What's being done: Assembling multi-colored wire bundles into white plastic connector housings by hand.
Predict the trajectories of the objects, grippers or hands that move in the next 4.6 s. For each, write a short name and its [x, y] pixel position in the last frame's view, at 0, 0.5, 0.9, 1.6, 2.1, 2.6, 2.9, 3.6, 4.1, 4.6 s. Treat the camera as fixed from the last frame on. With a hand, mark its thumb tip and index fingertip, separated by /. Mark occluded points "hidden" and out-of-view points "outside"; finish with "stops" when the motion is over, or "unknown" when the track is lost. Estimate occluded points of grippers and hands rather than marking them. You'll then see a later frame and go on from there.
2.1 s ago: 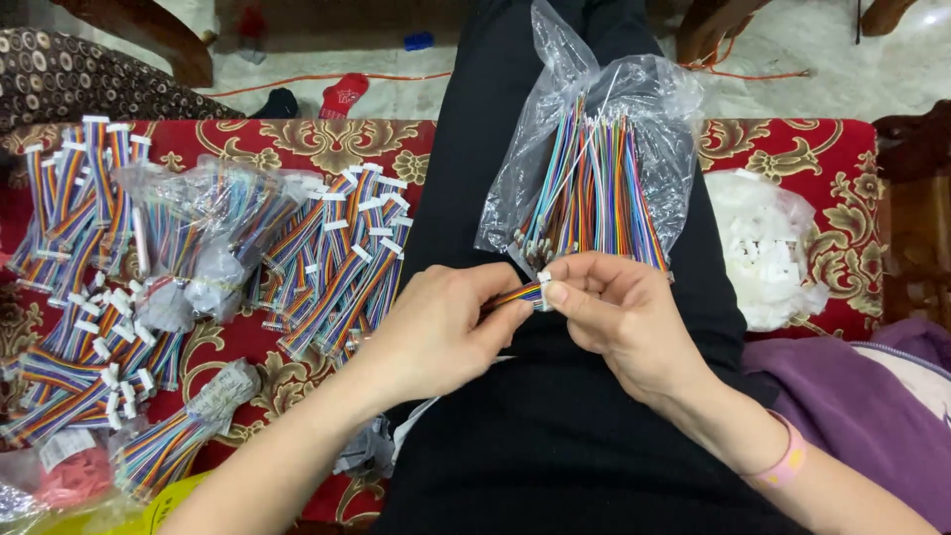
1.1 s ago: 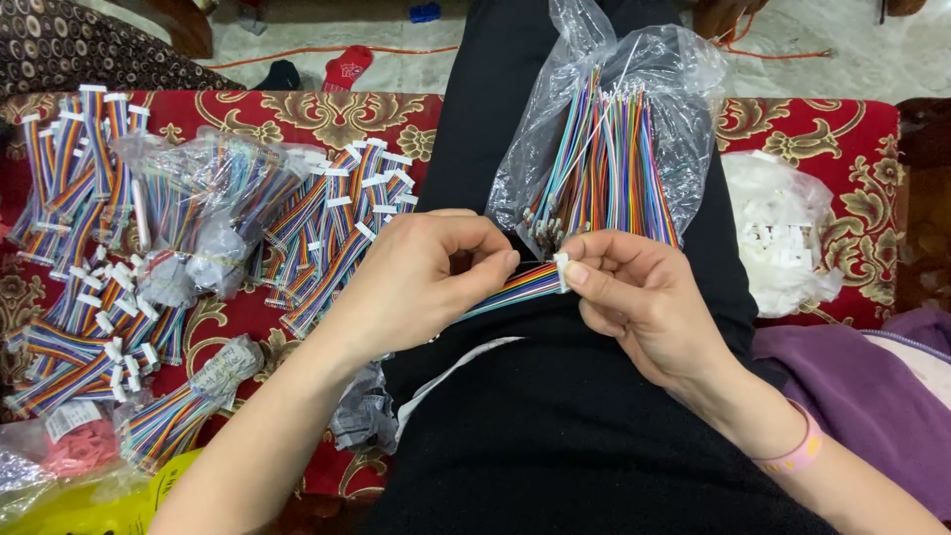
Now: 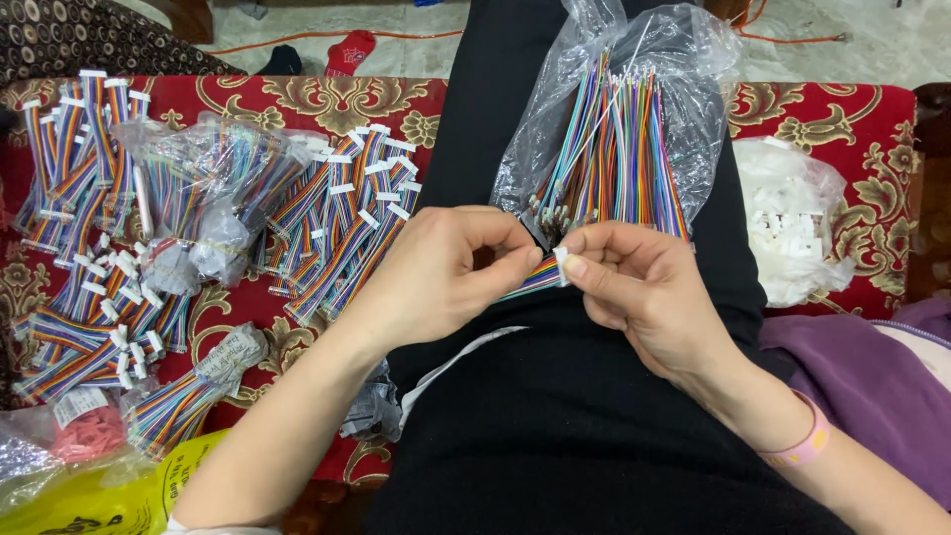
rainbow ribbon cable: hidden hidden hidden hidden [603, 172] [696, 143] [610, 118] [523, 169] [530, 283] [523, 289]
left hand: [530, 251]/[531, 272] [386, 194]/[373, 169] [600, 215]/[587, 211] [613, 229]/[577, 216] [602, 194]/[579, 206] [594, 234]/[595, 262] [591, 252]/[613, 215] [537, 147]/[560, 163] [610, 245]/[569, 277] [596, 250]/[566, 274]
right hand: [566, 259]/[556, 249] [701, 217]/[712, 234] [676, 216]/[673, 243] [644, 213]/[639, 246] [628, 220]/[601, 216] [603, 262]/[572, 245] [594, 260]/[608, 305] [566, 284]/[548, 290] [620, 184]/[584, 197] [618, 187]/[597, 229]

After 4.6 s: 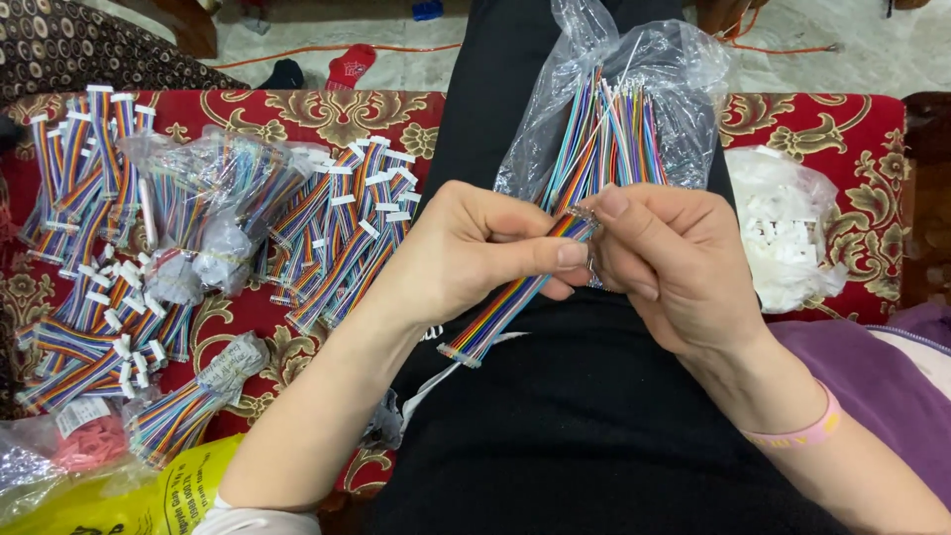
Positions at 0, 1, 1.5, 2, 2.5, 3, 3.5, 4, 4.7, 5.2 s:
rainbow ribbon cable: [516, 294] [516, 297] [522, 300] [522, 300] [522, 299] [528, 286] [480, 280] [498, 310] [473, 281] [469, 267]
white plastic connector housing: hidden hidden hidden hidden hidden hidden [585, 217] [558, 263] [576, 237] [573, 233]
left hand: [586, 256]/[557, 280] [582, 251]/[569, 279] [584, 252]/[595, 267] [579, 256]/[594, 262] [576, 254]/[591, 268] [577, 242]/[584, 260] [536, 258]/[553, 256] [562, 298]/[566, 312] [552, 262]/[553, 274] [541, 253]/[543, 267]
right hand: [606, 195]/[587, 236] [610, 193]/[611, 283] [606, 194]/[622, 269] [600, 196]/[624, 275] [603, 196]/[645, 294] [602, 195]/[569, 212] [575, 241]/[554, 206] [571, 263]/[550, 230] [584, 245]/[563, 232] [584, 237]/[565, 224]

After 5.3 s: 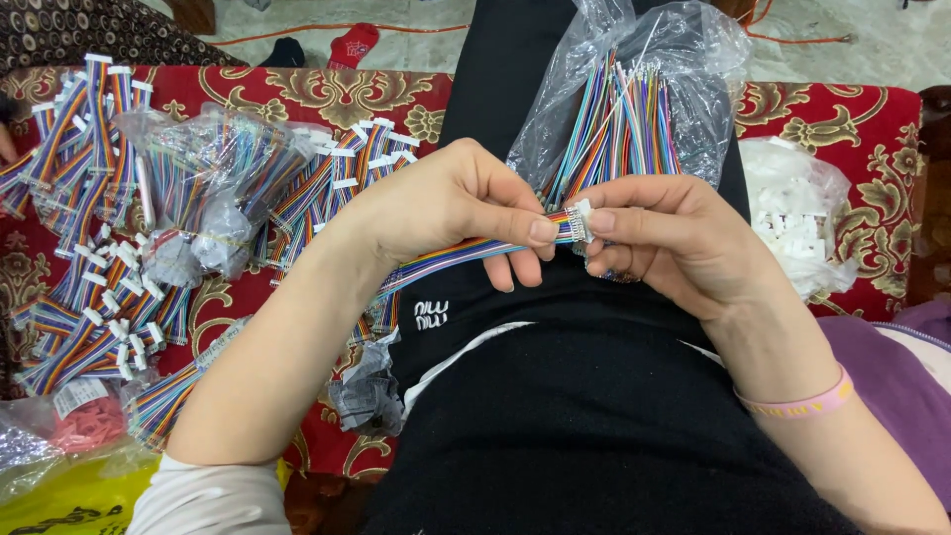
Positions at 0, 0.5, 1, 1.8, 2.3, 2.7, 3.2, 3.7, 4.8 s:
rainbow ribbon cable: [475, 250] [474, 244] [474, 251] [496, 248] [513, 225] [515, 219] [546, 202] [473, 203] hidden
white plastic connector housing: [584, 218] [576, 215] [573, 219] [565, 232] [572, 220] [564, 215] [586, 198] [587, 198] hidden
white plastic connector housing: hidden hidden hidden [623, 233] [626, 220] [617, 218] [627, 213] [638, 207] hidden
left hand: [552, 238]/[551, 253] [553, 231]/[543, 247] [555, 238]/[532, 257] [546, 242]/[531, 269] [552, 230]/[513, 258] [552, 222]/[521, 251] [541, 211]/[538, 214] [550, 213]/[541, 221] [397, 191]/[378, 152]
right hand: [595, 225]/[576, 209] [587, 218]/[564, 201] [579, 225]/[569, 209] [563, 234]/[564, 230] [572, 224]/[573, 217] [567, 219]/[566, 211] [588, 198]/[581, 194] [588, 199]/[582, 193] [672, 220]/[696, 228]

